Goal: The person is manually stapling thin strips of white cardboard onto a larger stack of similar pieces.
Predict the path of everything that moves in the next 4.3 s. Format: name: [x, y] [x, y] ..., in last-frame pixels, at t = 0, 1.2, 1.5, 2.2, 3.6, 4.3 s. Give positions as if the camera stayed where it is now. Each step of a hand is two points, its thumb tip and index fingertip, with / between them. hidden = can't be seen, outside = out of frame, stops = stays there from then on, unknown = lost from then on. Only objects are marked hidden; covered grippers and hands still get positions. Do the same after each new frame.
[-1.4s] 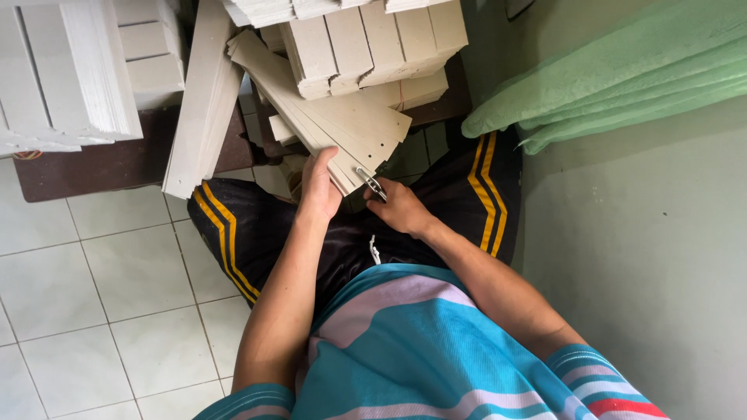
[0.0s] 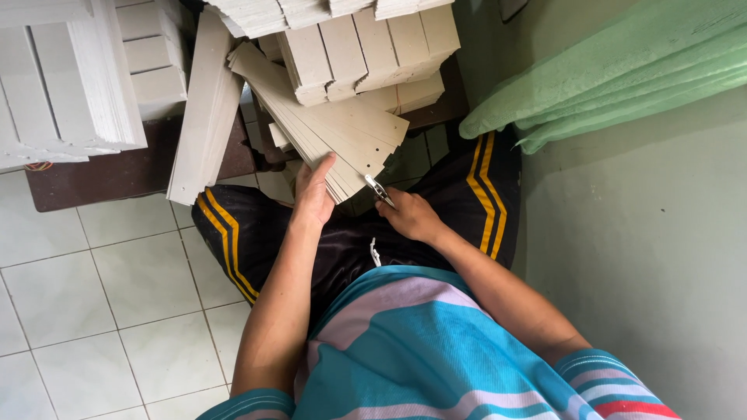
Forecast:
right hand: [376, 201]/[382, 210] [367, 201]/[369, 196] [381, 191]/[393, 191] [370, 201]/[377, 210] [380, 201]/[390, 206] [366, 204]/[368, 208]

